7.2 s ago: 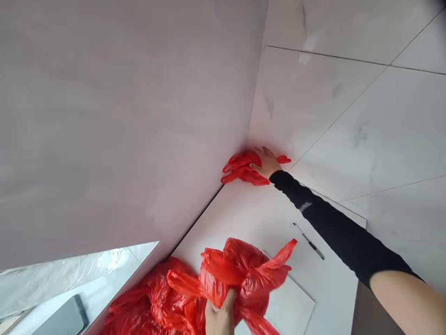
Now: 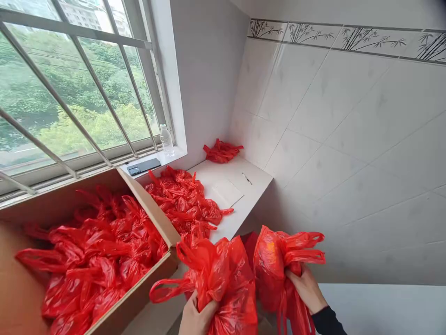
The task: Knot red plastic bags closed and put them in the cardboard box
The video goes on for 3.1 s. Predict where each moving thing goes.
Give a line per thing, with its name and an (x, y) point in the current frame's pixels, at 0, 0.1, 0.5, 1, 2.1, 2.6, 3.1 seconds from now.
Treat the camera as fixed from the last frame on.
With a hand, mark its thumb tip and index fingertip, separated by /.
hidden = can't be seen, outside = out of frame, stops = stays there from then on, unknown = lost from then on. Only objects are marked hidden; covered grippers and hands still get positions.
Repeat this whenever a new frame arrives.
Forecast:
bunch of red plastic bags: (217, 284) (216, 252) (216, 197) (208, 165) stops
bunch of red plastic bags: (282, 272) (270, 239) (251, 189) (236, 160) (239, 163) stops
left hand: (218, 294)/(218, 285) (215, 253)/(215, 249) (217, 189)/(216, 193) (211, 160)/(210, 161) unknown

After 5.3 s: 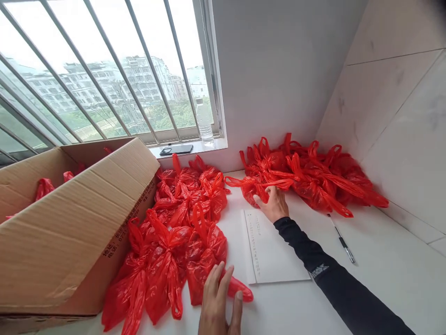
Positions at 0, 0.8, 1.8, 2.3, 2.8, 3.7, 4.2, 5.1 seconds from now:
red plastic bag with small items: (256, 189) (249, 235) (250, 237) (251, 239) (251, 238) (253, 241) (256, 250) (245, 254)
right hand: (258, 198)/(264, 192) (263, 223)/(261, 222) (261, 220)/(262, 221) (263, 219)/(262, 216) (267, 217)/(273, 222) (272, 240)/(274, 235) (307, 304)/(308, 297) (254, 251)/(251, 250)

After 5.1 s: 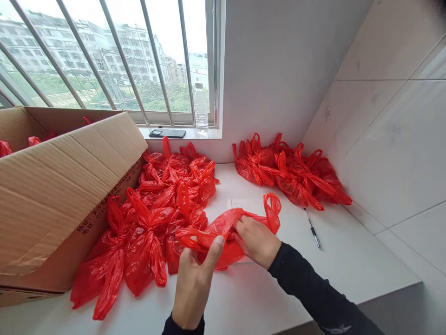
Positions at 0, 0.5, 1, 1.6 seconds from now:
red plastic bag with small items: (229, 237) (220, 243) (224, 249) (235, 231)
left hand: (218, 242)/(218, 245) (194, 235)/(200, 232) (207, 242)/(212, 239) (210, 235)/(210, 240)

